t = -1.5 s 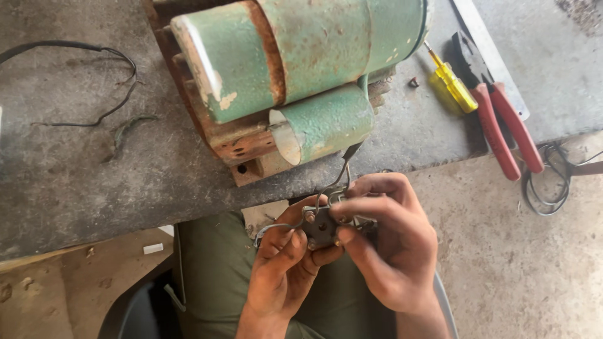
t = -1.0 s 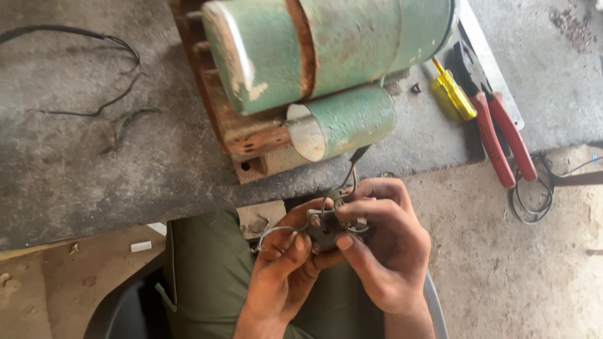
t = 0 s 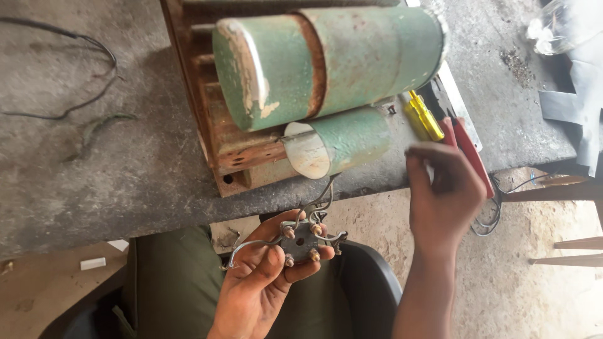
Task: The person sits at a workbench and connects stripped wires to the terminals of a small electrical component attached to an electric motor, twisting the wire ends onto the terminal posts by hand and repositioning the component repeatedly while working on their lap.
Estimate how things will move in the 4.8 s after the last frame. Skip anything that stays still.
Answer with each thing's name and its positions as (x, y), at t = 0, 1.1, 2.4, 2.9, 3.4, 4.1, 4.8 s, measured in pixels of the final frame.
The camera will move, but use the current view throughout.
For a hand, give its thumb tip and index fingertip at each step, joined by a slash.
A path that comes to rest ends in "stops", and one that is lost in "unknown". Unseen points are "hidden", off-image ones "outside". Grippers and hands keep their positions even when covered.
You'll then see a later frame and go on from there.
black terminal block with wires: (301, 241) (317, 243) stops
left hand: (275, 246)/(301, 225) (314, 262)/(313, 220) (315, 263)/(314, 219) (313, 261)/(311, 217) (316, 262)/(316, 220) (312, 260)/(312, 218) (310, 258)/(313, 219)
right hand: (408, 157)/(415, 144) (345, 246)/(351, 226) (347, 237)/(370, 219) (337, 228)/(344, 218) (332, 224)/(343, 216) (334, 230)/(343, 223) (335, 235)/(341, 222)

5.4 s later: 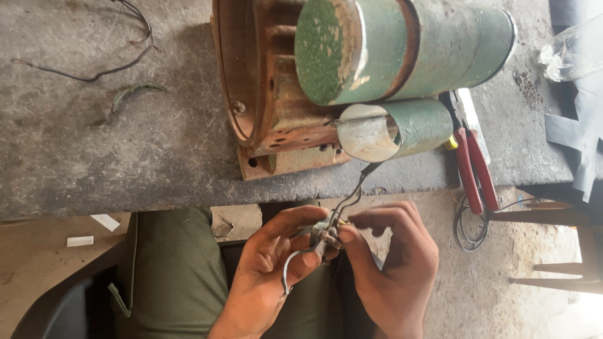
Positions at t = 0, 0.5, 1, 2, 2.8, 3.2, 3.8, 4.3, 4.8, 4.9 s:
black terminal block with wires: (325, 235) (324, 239) (324, 238) (325, 236) (324, 235) (326, 235) (337, 246) (341, 255) (318, 251) (316, 251)
left hand: (320, 256)/(322, 214) (298, 242)/(318, 242) (304, 243)/(323, 212) (315, 251)/(324, 210) (304, 239)/(323, 210) (321, 250)/(323, 210) (323, 258)/(338, 221) (321, 261)/(341, 231) (288, 242)/(324, 225) (286, 239)/(326, 225)
right hand: (342, 226)/(356, 217) (369, 225)/(382, 207) (387, 186)/(395, 170) (366, 228)/(375, 210) (395, 205)/(405, 188) (345, 232)/(354, 221) (353, 251)/(362, 239) (365, 240)/(383, 235) (395, 225)/(384, 206) (377, 230)/(365, 209)

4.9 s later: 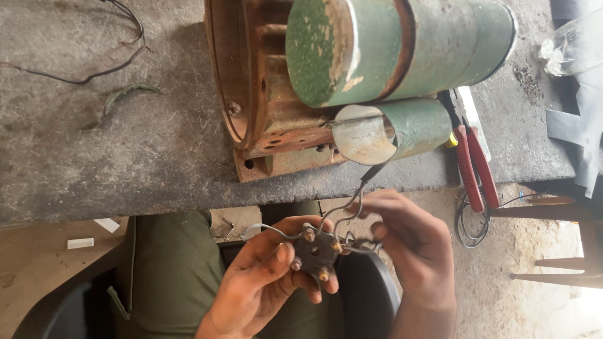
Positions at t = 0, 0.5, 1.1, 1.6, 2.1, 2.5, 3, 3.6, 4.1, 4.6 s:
black terminal block with wires: (316, 251) (326, 250) (331, 251) (334, 252) (308, 242) (318, 245) (332, 256) (333, 251) (332, 254) (334, 258)
left hand: (285, 240)/(326, 225) (303, 253)/(328, 226) (315, 262)/(331, 227) (321, 264)/(335, 231) (276, 238)/(309, 219) (297, 244)/(319, 218) (329, 280)/(329, 231) (336, 281)/(332, 234) (317, 265)/(328, 226) (309, 269)/(331, 227)
right hand: (377, 229)/(365, 209) (368, 238)/(368, 230) (373, 253)/(379, 247) (382, 265)/(388, 258) (402, 234)/(401, 230) (390, 250)/(388, 232) (365, 264)/(362, 260) (356, 225)/(363, 214) (379, 228)/(371, 212) (397, 245)/(375, 244)

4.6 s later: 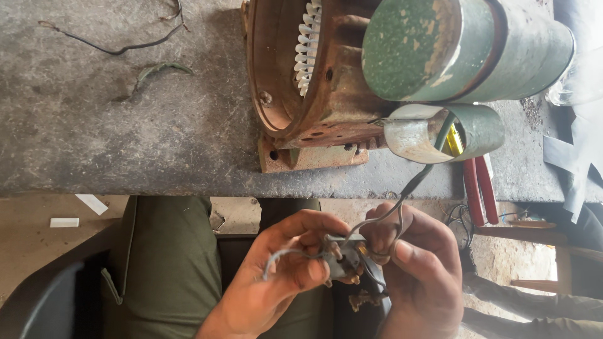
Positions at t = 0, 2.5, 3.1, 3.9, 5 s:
black terminal block with wires: (343, 258) (321, 260) (338, 259) (351, 259) (344, 264)
left hand: (322, 267)/(342, 228) (274, 264)/(293, 240) (318, 273)/(332, 234) (351, 290)/(338, 242) (348, 305)/(342, 234)
right hand: (406, 251)/(382, 248) (361, 268)/(358, 253) (370, 237)/(379, 230) (371, 252)/(379, 244) (368, 243)/(371, 232)

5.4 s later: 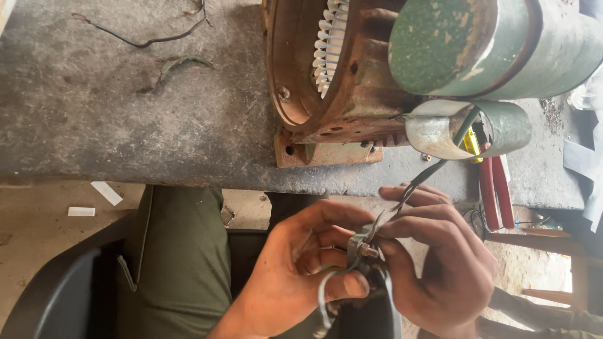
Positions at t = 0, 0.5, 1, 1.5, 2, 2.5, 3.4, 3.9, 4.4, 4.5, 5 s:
black terminal block with wires: (362, 249) (371, 263) (372, 259) (368, 251) (367, 249) (368, 252) (371, 258) (360, 239) (370, 248) (376, 258) (359, 238)
left hand: (363, 287)/(365, 221) (354, 270)/(377, 242) (344, 243)/(375, 234) (348, 251)/(377, 223) (350, 259)/(372, 229) (357, 265)/(375, 236) (362, 273)/(380, 238) (362, 268)/(363, 225) (367, 282)/(384, 236) (372, 286)/(386, 241) (344, 241)/(370, 221)
right hand: (383, 227)/(395, 218) (376, 256)/(397, 247) (391, 244)/(400, 233) (391, 236)/(395, 226) (393, 234)/(406, 227) (390, 235)/(396, 232) (392, 245)/(402, 238) (400, 221)/(400, 219) (407, 238)/(408, 242) (406, 244)/(410, 245) (411, 224)/(420, 221)

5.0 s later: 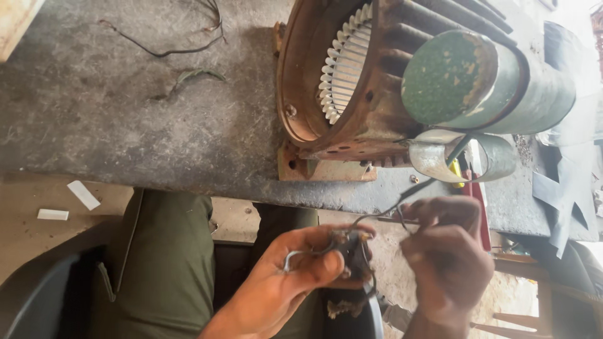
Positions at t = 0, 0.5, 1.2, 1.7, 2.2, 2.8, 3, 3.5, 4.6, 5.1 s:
black terminal block with wires: (351, 254) (355, 252) (356, 261) (352, 255) (355, 267) (357, 249) (360, 248) (359, 243) (357, 242) (371, 245)
left hand: (338, 256)/(361, 238) (364, 283)/(367, 233) (338, 256)/(367, 247) (347, 267)/(362, 232) (350, 276)/(366, 246) (361, 277)/(367, 234) (367, 277)/(366, 229) (364, 269)/(365, 219) (359, 270)/(366, 225) (371, 275)/(377, 232)
right hand: (400, 243)/(409, 241) (371, 268)/(381, 252) (396, 241)/(400, 237) (386, 259)/(391, 256) (394, 248)/(399, 250) (397, 275)/(404, 261) (411, 263)/(413, 243) (377, 278)/(381, 266) (388, 284)/(390, 278) (446, 235)/(470, 241)

